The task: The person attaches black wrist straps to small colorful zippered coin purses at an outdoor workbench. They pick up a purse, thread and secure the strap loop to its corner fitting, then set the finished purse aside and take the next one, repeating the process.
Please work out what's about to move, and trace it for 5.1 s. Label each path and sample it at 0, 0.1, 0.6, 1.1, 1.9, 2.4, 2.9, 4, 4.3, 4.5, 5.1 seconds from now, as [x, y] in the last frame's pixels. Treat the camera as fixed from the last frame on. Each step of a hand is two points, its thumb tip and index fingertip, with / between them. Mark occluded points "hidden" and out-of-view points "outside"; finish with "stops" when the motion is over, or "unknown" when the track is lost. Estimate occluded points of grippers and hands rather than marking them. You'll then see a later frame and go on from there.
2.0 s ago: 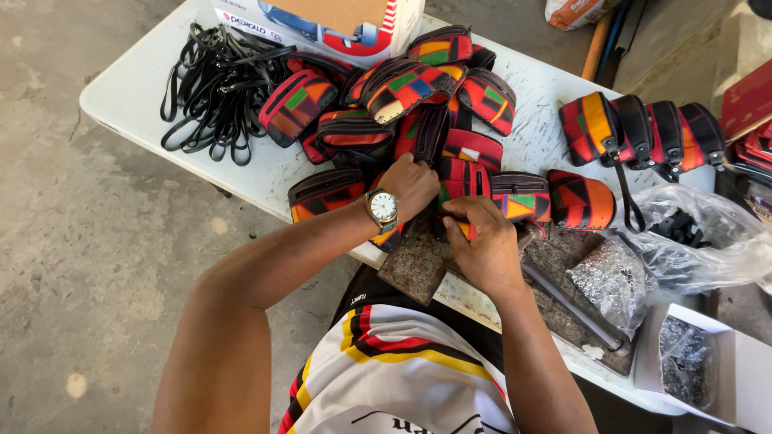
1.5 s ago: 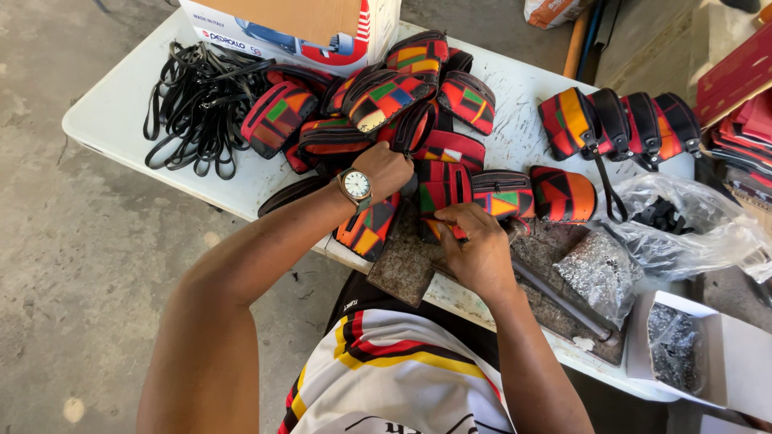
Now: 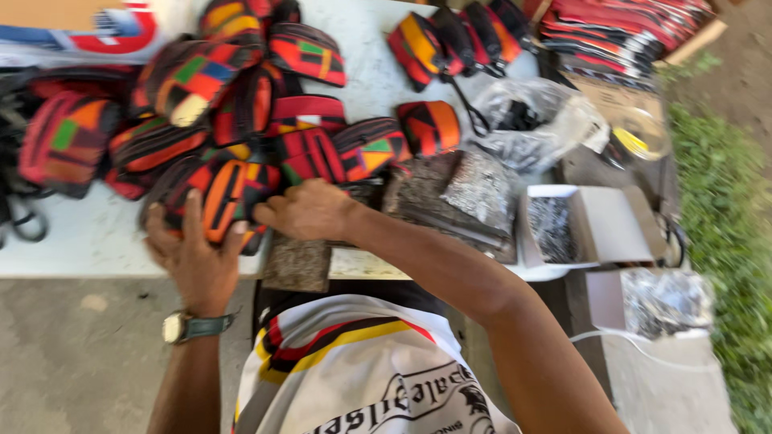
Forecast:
black wrist strap: hidden hidden hidden hidden [436, 219] [402, 262] [388, 238] [387, 246] [383, 246] [386, 247] [380, 243]
small metal ring: hidden hidden hidden [566, 185] [493, 174] [448, 219] [413, 227] [410, 209] [406, 211] [410, 215] [401, 211]
patchwork purse with dark zipper panel: [175, 193] [175, 191] [173, 196] [170, 214] stops
dark metal punch rod: hidden hidden [540, 197] hidden hidden [559, 219] stops
left hand: [249, 225]/[194, 193] [247, 227]/[192, 195] [226, 230]/[171, 203] [312, 229]/[300, 206] [413, 240]/[411, 252] [439, 221]/[449, 233] [410, 237]/[408, 238] [404, 219]/[413, 220] [403, 220]/[411, 222] [404, 224]/[411, 226] [397, 220]/[404, 222]
right hand: [278, 221]/[269, 212] [264, 225]/[255, 211] [533, 201]/[548, 196] [552, 186]/[531, 161] [485, 177]/[485, 169] [461, 224]/[466, 219] [472, 203]/[467, 197] [506, 122]/[511, 110] [497, 120]/[506, 112] [491, 125]/[497, 118] [535, 88]/[540, 91]

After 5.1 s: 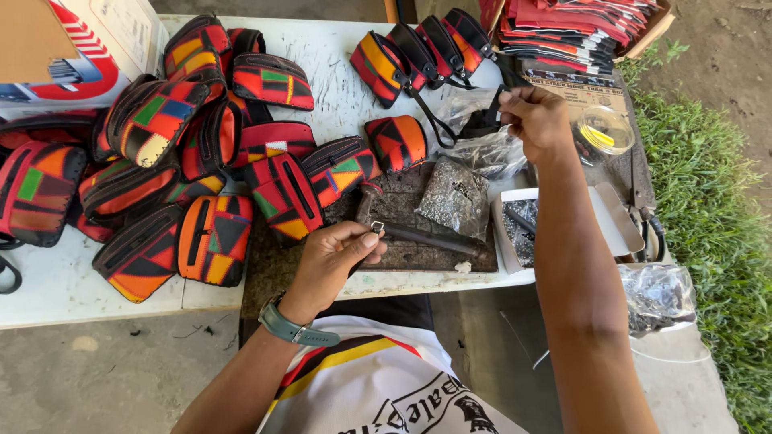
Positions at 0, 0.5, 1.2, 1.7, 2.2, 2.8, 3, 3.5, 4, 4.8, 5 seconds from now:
black wrist strap: [358, 262] [356, 265] [360, 270] [369, 281] [363, 299] [353, 292] [350, 290] [373, 264] [383, 283] hidden hidden
small metal ring: [376, 228] [376, 219] [375, 242] [378, 258] [390, 266] [399, 243] [398, 240] [399, 223] [403, 232] stops
short black leather tab: [496, 104] [400, 230] [379, 249] [382, 263] [394, 264] [401, 240] [401, 239] [405, 223] [399, 232] [394, 237] [391, 235]
left hand: [372, 237]/[381, 238] [369, 232]/[376, 221] [363, 252]/[372, 237] [363, 266]/[374, 248] [382, 278]/[384, 255] [396, 257]/[394, 237] [397, 254]/[393, 235] [396, 237]/[396, 216] [401, 247]/[401, 221] stops
right hand: [499, 95]/[504, 97] [412, 219]/[416, 205] [393, 261]/[392, 252] [389, 275]/[399, 265] [395, 271]/[407, 268] [404, 249]/[411, 240] [405, 246]/[416, 240] [412, 235]/[417, 223] [415, 246]/[424, 230] [428, 239]/[432, 227] [423, 236]/[425, 224]

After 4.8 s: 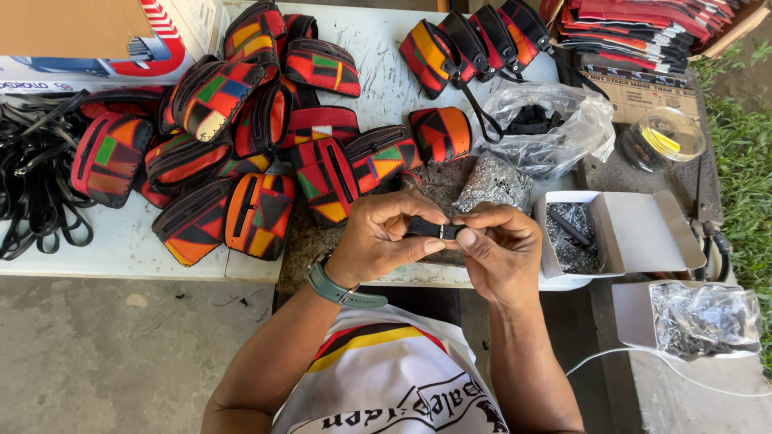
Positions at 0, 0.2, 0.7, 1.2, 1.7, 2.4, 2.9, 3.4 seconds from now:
orange and red patchwork purse: [440, 134] [440, 134] [440, 134] [428, 121] [481, 133] [438, 185] [441, 191] [435, 188]
black wrist strap: hidden hidden hidden [456, 210] [548, 250] [467, 300] [467, 259] [459, 278]
small metal ring: [442, 231] [438, 228] [466, 213] [488, 201] [486, 208] [442, 226] [445, 224] [437, 224]
short black leather tab: [431, 228] [428, 226] [443, 234] [488, 197] [494, 200] [442, 218] [445, 219] [435, 218]
left hand: [437, 246]/[440, 220] [435, 241]/[437, 217] [444, 246]/[457, 199] [482, 144]/[478, 142] [462, 125]/[453, 128] [428, 217]/[433, 213] [436, 222]/[444, 213] [429, 220]/[435, 217]
right hand: [466, 233]/[470, 221] [460, 230]/[463, 218] [442, 252]/[444, 227] [489, 215]/[493, 200] [489, 215]/[494, 202] [448, 236]/[453, 224] [453, 237]/[455, 228] [441, 235]/[443, 225]

